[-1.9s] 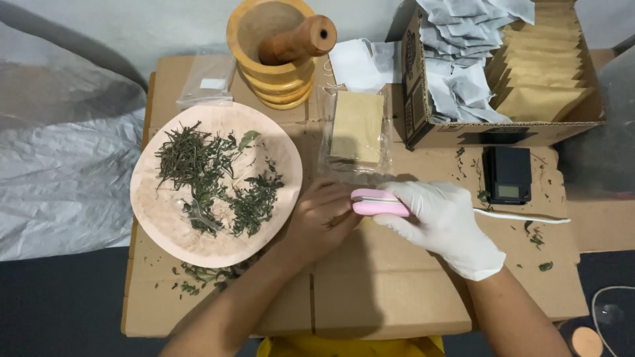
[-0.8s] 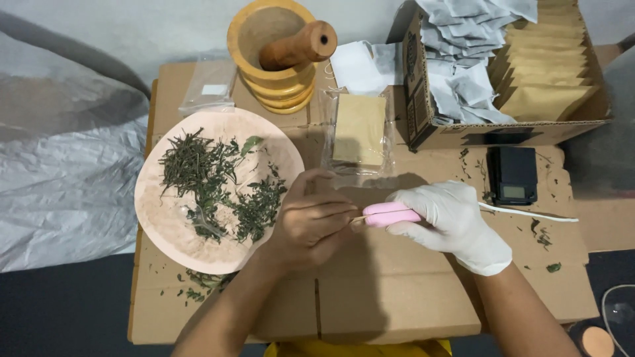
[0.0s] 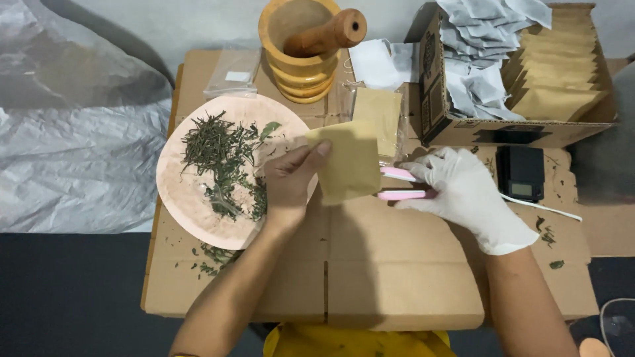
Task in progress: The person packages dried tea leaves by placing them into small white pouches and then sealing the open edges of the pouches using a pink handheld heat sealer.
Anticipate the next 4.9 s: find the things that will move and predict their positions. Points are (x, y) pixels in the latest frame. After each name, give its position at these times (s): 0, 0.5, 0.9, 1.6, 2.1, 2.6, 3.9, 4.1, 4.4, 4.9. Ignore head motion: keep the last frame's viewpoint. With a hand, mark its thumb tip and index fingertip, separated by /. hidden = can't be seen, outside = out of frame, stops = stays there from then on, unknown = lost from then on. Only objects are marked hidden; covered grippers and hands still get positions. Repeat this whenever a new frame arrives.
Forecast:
pink heat sealer: (422, 186) (439, 192) stops
brown paper pouch: (347, 162) (355, 157) (359, 162) (363, 173) (365, 178) (378, 170) (385, 191) (393, 189) (452, 160) (599, 71)
left hand: (325, 145)/(328, 151) (330, 151)/(336, 166) (329, 149)/(336, 158) (338, 155)/(345, 166) (350, 166)/(354, 175) (375, 182)/(366, 172) (363, 167)/(360, 165) (366, 159)/(364, 159) (440, 129)/(433, 130) (632, 36)/(601, 40)
right hand: (395, 209)/(403, 167) (369, 201)/(371, 194) (368, 206)/(372, 205) (359, 214)/(369, 226) (368, 198)/(359, 177) (386, 181)/(388, 172) (408, 164)/(409, 170) (417, 159)/(417, 160) (479, 136)/(480, 130) (602, 60)/(606, 59)

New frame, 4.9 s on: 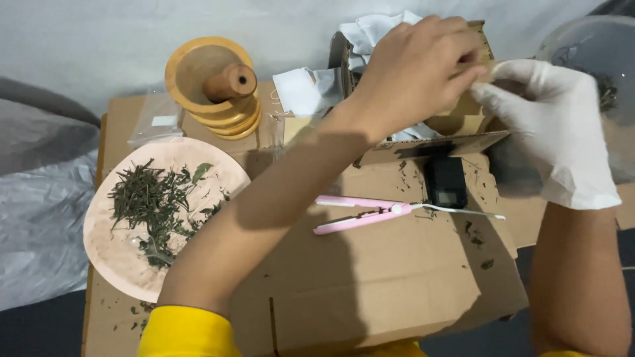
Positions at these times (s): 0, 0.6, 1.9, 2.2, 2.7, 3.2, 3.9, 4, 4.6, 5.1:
brown paper pouch: (470, 97) (479, 104) (472, 104) (460, 105) (451, 106) (459, 112) (462, 110) (462, 106) (458, 111) (455, 131)
left hand: (485, 68)/(465, 72) (449, 112)/(448, 91) (445, 104)/(451, 103) (409, 127)/(419, 95) (410, 121)/(409, 118) (431, 108)/(430, 105) (437, 105)/(437, 100) (442, 106)/(441, 98) (437, 113)/(435, 112) (427, 103)/(425, 95)
right hand: (472, 87)/(476, 85) (520, 92)/(511, 89) (478, 92)/(477, 96) (484, 81)/(490, 101) (484, 100)/(476, 102) (469, 107)/(479, 108) (469, 103)/(474, 103) (467, 100)/(474, 100) (464, 106)/(475, 107) (456, 106)/(464, 99)

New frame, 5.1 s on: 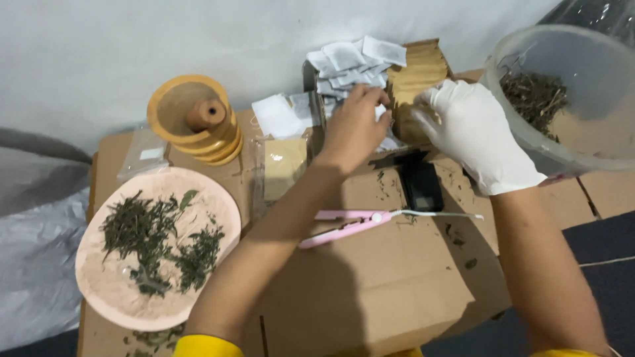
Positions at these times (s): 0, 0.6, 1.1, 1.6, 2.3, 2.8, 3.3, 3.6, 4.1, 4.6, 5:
left hand: (389, 116)/(387, 109) (344, 238)/(332, 222) (339, 266)/(333, 250) (352, 274)/(348, 249) (346, 268)/(346, 244) (338, 258)/(338, 236) (354, 278)/(357, 257) (324, 244)/(322, 226) (316, 244)/(319, 234) (317, 247)/(320, 236) (317, 243)/(320, 231)
right hand: (416, 117)/(423, 109) (308, 168)/(312, 151) (318, 174)/(313, 165) (336, 169)/(328, 157) (330, 167)/(330, 155) (326, 170)/(329, 158) (341, 155)/(345, 145) (368, 118)/(376, 112) (358, 124)/(372, 111) (354, 133)/(380, 106) (364, 122)/(377, 82)

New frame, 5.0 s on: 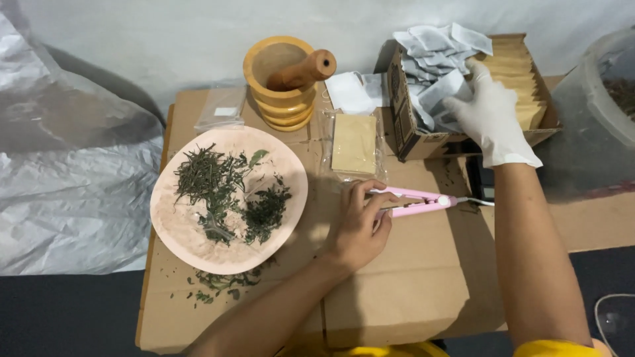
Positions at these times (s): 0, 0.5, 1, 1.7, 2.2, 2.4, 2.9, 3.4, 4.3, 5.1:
pink heat sealer: (412, 201) (412, 201) (399, 200) (412, 177) (402, 167) (394, 177) (388, 180) (385, 179) (384, 188) (383, 188)
white tea bag with string: (443, 92) (374, 164) (350, 176) (349, 183) (363, 184) (366, 183) (366, 192) (370, 196) hidden hidden
left hand: (388, 211)/(394, 200) (381, 192)/(364, 158) (354, 183)/(357, 178) (363, 189)/(363, 196) (364, 193)/(349, 183) (364, 193)/(356, 175) (365, 196)/(363, 183) (365, 195)/(364, 185) stops
right hand: (443, 102)/(463, 64) (383, 165)/(371, 139) (397, 229)/(395, 186) (415, 202)/(406, 177) (399, 188)/(401, 148) (386, 199)/(390, 157) (386, 198)/(389, 175) (380, 198)/(383, 178) (387, 195)/(390, 180) (386, 196)/(389, 181)

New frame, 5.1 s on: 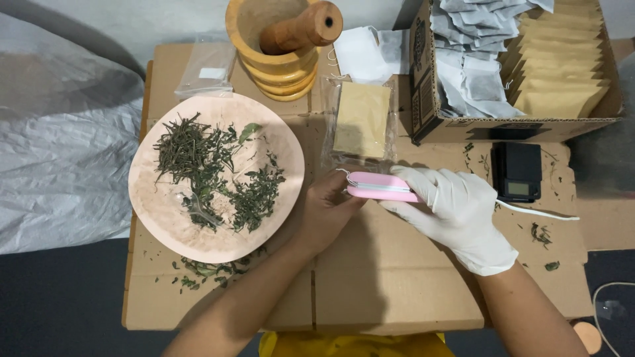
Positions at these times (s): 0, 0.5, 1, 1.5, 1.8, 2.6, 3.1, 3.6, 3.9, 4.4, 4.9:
pink heat sealer: (389, 187) (391, 186) (394, 187) (392, 185) (402, 194) (410, 200) (417, 196) (413, 199) (412, 199) (416, 199) (418, 198)
left hand: (369, 190)/(367, 180) (369, 195)/(366, 172) (376, 197)/(372, 170) (380, 195)/(371, 183) (386, 208)/(379, 195) (397, 217)/(387, 192) (375, 199)/(376, 197) (383, 199)/(375, 198) (383, 198)/(382, 194) (377, 191)/(385, 178) (379, 192)/(388, 184)
right hand: (392, 193)/(398, 175) (394, 192)/(399, 175) (396, 193)/(402, 177) (403, 181)/(403, 178) (413, 174)/(410, 189) (433, 168)/(429, 195) (443, 167)/(437, 192) (432, 167)/(440, 199) (432, 169)/(440, 197) (445, 166)/(445, 196) (448, 161)/(438, 194)

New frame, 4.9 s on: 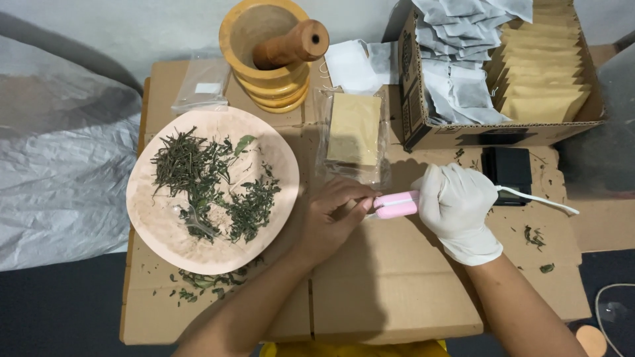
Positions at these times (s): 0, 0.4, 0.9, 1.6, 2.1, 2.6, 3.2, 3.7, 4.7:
white tea bag with string: (373, 216) (370, 222) (373, 218) (386, 218) (385, 218) (384, 217) hidden hidden hidden
left hand: (370, 198)/(378, 191) (371, 200)/(377, 194) (371, 201)/(376, 194) (373, 204)/(378, 195) (372, 203)/(380, 194) (367, 210)/(383, 199) (375, 211)/(386, 191) (371, 205)/(367, 201) (384, 218)/(376, 232)
right hand: (436, 166)/(428, 199) (429, 170)/(425, 204) (437, 167)/(424, 200) (439, 163)/(424, 195) (436, 165)/(423, 195) (440, 165)/(428, 197) (429, 169)/(433, 201) (420, 174)/(426, 198) (434, 169)/(433, 203)

